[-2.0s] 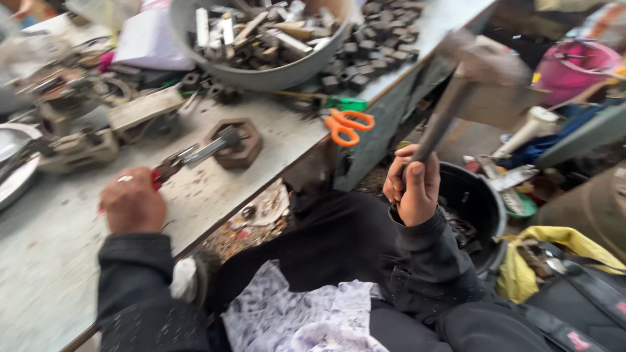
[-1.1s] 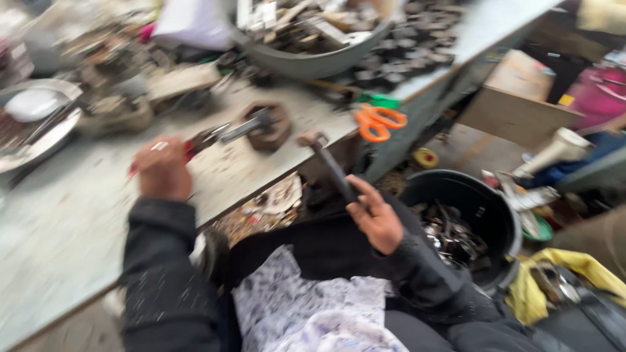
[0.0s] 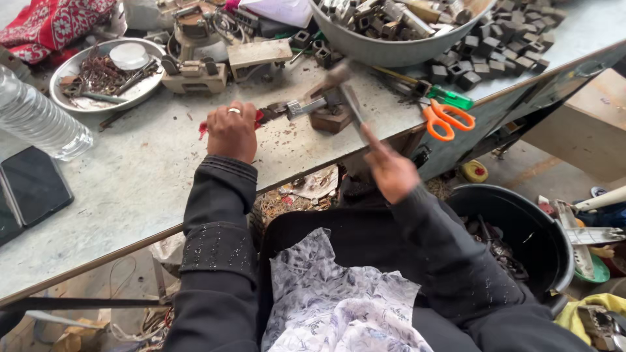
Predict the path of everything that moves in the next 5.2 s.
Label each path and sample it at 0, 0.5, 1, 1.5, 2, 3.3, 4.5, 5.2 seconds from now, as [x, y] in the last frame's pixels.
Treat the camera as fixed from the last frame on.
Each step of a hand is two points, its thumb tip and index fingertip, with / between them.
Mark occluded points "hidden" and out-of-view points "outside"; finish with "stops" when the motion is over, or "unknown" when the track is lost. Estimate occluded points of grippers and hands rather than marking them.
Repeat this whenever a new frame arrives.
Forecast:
hammer with dark metal handle: [352, 103] [365, 98] [377, 100] [377, 102] [376, 112] stops
red-handled pliers: [260, 116] [252, 116] [248, 124] [242, 119] [274, 156] [403, 296] [262, 162] [300, 93]
silver square metal tube: [307, 107] [300, 107] [292, 112] [285, 104] [319, 149] [416, 235] [295, 105] hidden
dark ribbed square cap: [333, 98] [326, 99] [318, 103] [313, 96] [351, 138] [425, 201] [320, 68] hidden
left hand: [247, 114]/[246, 111] [235, 117]/[235, 116] [236, 124]/[236, 128] [236, 122]/[232, 124] [268, 158]/[272, 150] [424, 322]/[408, 307] [275, 166]/[268, 158] [269, 87]/[275, 61]
right hand: [373, 151]/[374, 125] [373, 161]/[374, 127] [390, 135]/[389, 110] [395, 144]/[393, 122] [430, 199]/[449, 145] [448, 207]/[411, 197] [378, 200]/[388, 159] [292, 110]/[298, 92]

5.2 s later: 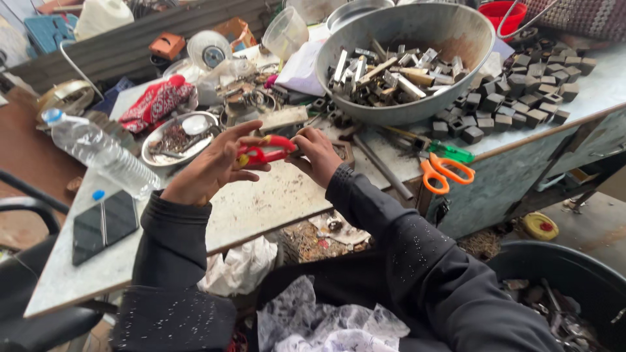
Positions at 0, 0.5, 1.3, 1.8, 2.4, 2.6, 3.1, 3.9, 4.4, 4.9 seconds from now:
hammer with dark metal handle: [375, 160] [375, 160] [373, 147] [380, 120] [440, 90] [342, 143] [333, 142] [339, 144] [344, 148] [339, 136]
red-handled pliers: [271, 149] [286, 110] [245, 111] [251, 112] [251, 115] [251, 112] [247, 116] [250, 114] [248, 119] [249, 120]
silver square metal tube: hidden hidden [269, 125] [276, 126] [277, 132] [277, 127] [273, 132] [281, 128] [279, 131] [284, 131]
dark ribbed square cap: hidden hidden [280, 135] [287, 136] [287, 140] [287, 136] [282, 140] [292, 137] stops
left hand: [237, 147]/[258, 126] [272, 107]/[304, 92] [227, 99]/[257, 88] [231, 97]/[259, 87] [233, 101]/[258, 90] [230, 99]/[256, 89] [228, 99]/[254, 89] [222, 97]/[249, 93] [218, 98]/[246, 93] [213, 98]/[243, 95]
right hand: [288, 160]/[292, 146] [288, 152]/[289, 127] [390, 174]/[390, 149] [386, 179]/[394, 142] [410, 168]/[445, 138] [360, 178]/[356, 148] [351, 186]/[351, 149] [348, 179]/[344, 144] [352, 185]/[352, 150] [351, 182]/[347, 144]

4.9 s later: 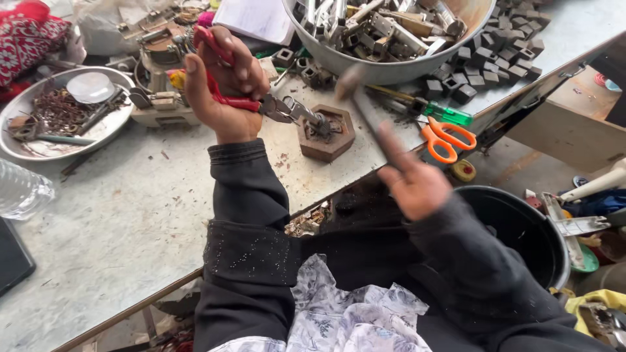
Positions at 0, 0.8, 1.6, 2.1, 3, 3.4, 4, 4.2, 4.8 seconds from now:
hammer with dark metal handle: [368, 115] [356, 135] [369, 106] [401, 97] [429, 94] [414, 78] [383, 117] [381, 124] [379, 142]
red-handled pliers: [245, 96] [236, 95] [221, 99] [228, 100] [234, 102] [232, 97] [217, 94] [225, 94] [275, 113]
silver square metal tube: [302, 112] [302, 114] [289, 112] [292, 115] [300, 116] [298, 106] [300, 98] [308, 111] [340, 143]
dark ribbed square cap: [321, 125] [323, 125] [312, 124] [317, 125] [322, 126] [320, 118] [330, 108] [337, 127] [359, 173]
left hand: [179, 58]/[227, 52] [174, 58]/[221, 48] [153, 66]/[184, 57] [169, 66]/[194, 58] [177, 73]/[204, 55] [181, 68]/[202, 53] [144, 66]/[179, 53] [146, 59]/[191, 50] [214, 83]/[270, 80]
right hand: [384, 173]/[386, 127] [376, 181]/[375, 144] [392, 187]/[391, 140] [406, 184]/[417, 138] [393, 177]/[412, 134] [403, 174]/[415, 132] [391, 143]/[396, 119] [391, 151]/[393, 125] [348, 178]/[349, 163]

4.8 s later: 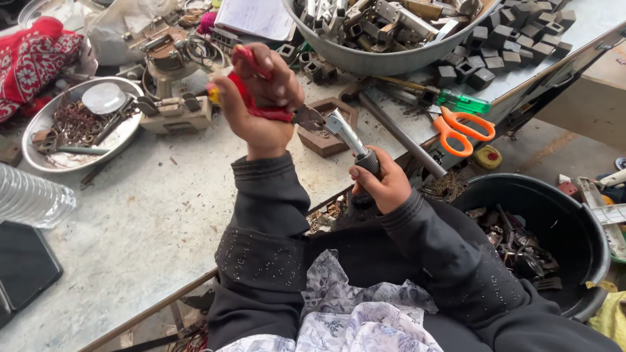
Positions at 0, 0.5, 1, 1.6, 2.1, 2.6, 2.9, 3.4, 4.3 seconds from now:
red-handled pliers: [276, 108] [280, 96] [251, 99] [247, 131] stops
silver square metal tube: [346, 134] [355, 137] [402, 158] [417, 235] [446, 315] [465, 344] outside [466, 350] outside
dark ribbed square cap: [367, 163] [378, 161] [420, 187] [468, 248] [476, 307] [478, 348] [481, 347] [486, 345] [487, 349]
left hand: [212, 81]/[268, 74] [207, 62]/[265, 42] [234, 60]/[214, 58] [401, 220]/[408, 190] [464, 324]/[450, 310] [467, 342]/[464, 336] outside/[477, 346] [481, 340]/[472, 327] outside
right hand: [355, 168]/[356, 153] [383, 158]/[363, 165] [433, 179]/[405, 188] [454, 261]/[444, 238] [468, 320]/[466, 293] outside/[477, 349] outside outside/[488, 326] outside/[434, 326]

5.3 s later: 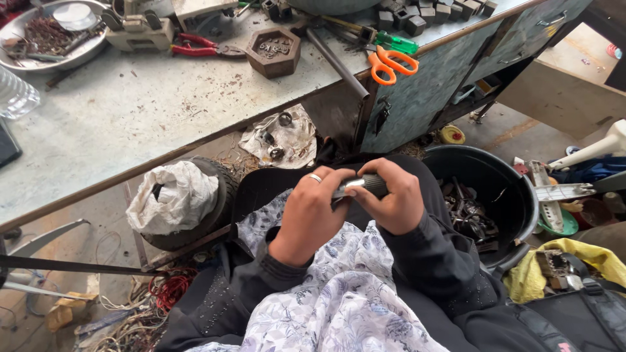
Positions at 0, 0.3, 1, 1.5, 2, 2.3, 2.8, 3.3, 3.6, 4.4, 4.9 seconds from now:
silver square metal tube: [347, 187] [343, 200] [345, 212] [342, 216] hidden hidden hidden hidden hidden [387, 263] [314, 187]
dark ribbed square cap: [373, 185] [364, 196] hidden hidden [325, 203] [327, 222] hidden hidden hidden [390, 255] [427, 166]
left hand: [349, 195]/[351, 175] [350, 201]/[345, 196] [355, 212]/[349, 207] [345, 220]/[336, 210] [314, 220]/[315, 216] [312, 235]/[318, 245] [317, 233]/[310, 226] [333, 246]/[333, 235] [348, 246]/[345, 238] [399, 281]/[389, 273] [323, 184]/[328, 196]
right hand: [347, 187]/[363, 172] [347, 189]/[361, 189] [350, 198]/[357, 204] [346, 203]/[350, 207] [321, 211]/[325, 195] [302, 235]/[310, 218] [278, 225]/[313, 213] [305, 220]/[326, 226] [322, 210]/[330, 216] [391, 232]/[395, 237] [441, 136]/[420, 160]

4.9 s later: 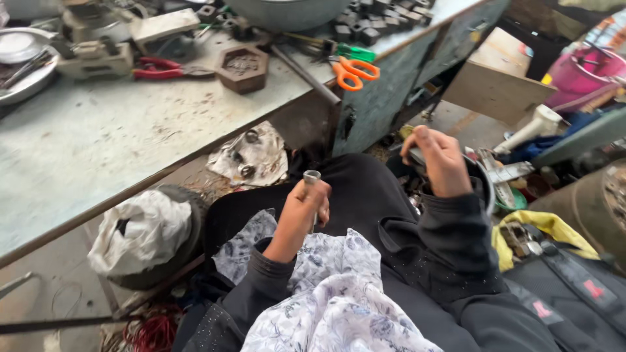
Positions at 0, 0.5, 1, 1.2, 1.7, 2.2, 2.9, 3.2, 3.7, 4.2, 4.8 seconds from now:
red-handled pliers: [170, 70] [170, 70] [170, 70] [170, 70] [170, 70] [170, 70] [170, 70] [170, 70] [188, 67] [187, 79] [187, 79]
silver square metal tube: [312, 191] [289, 182] [267, 157] [260, 156] outside hidden hidden hidden hidden hidden hidden
dark ribbed square cap: [415, 156] [417, 51] hidden hidden hidden hidden hidden hidden hidden hidden hidden
left hand: [321, 186]/[326, 198] [283, 176]/[291, 163] [275, 158]/[266, 151] [263, 157]/[255, 149] [236, 147]/[233, 139] [234, 145]/[230, 140] [127, 19]/[118, 5] [169, 58]/[162, 39] [199, 69]/[182, 55] [187, 37]/[160, 2] [193, 35]/[154, 12]
right hand: [424, 127]/[407, 152] [433, 30]/[424, 34] [302, 136]/[282, 110] [286, 168]/[246, 141] [309, 12]/[319, 1] [284, 186]/[278, 181] [297, 185]/[292, 181] [303, 182]/[298, 177] [311, 180]/[306, 177] [312, 179]/[308, 177] [316, 179]/[312, 178]

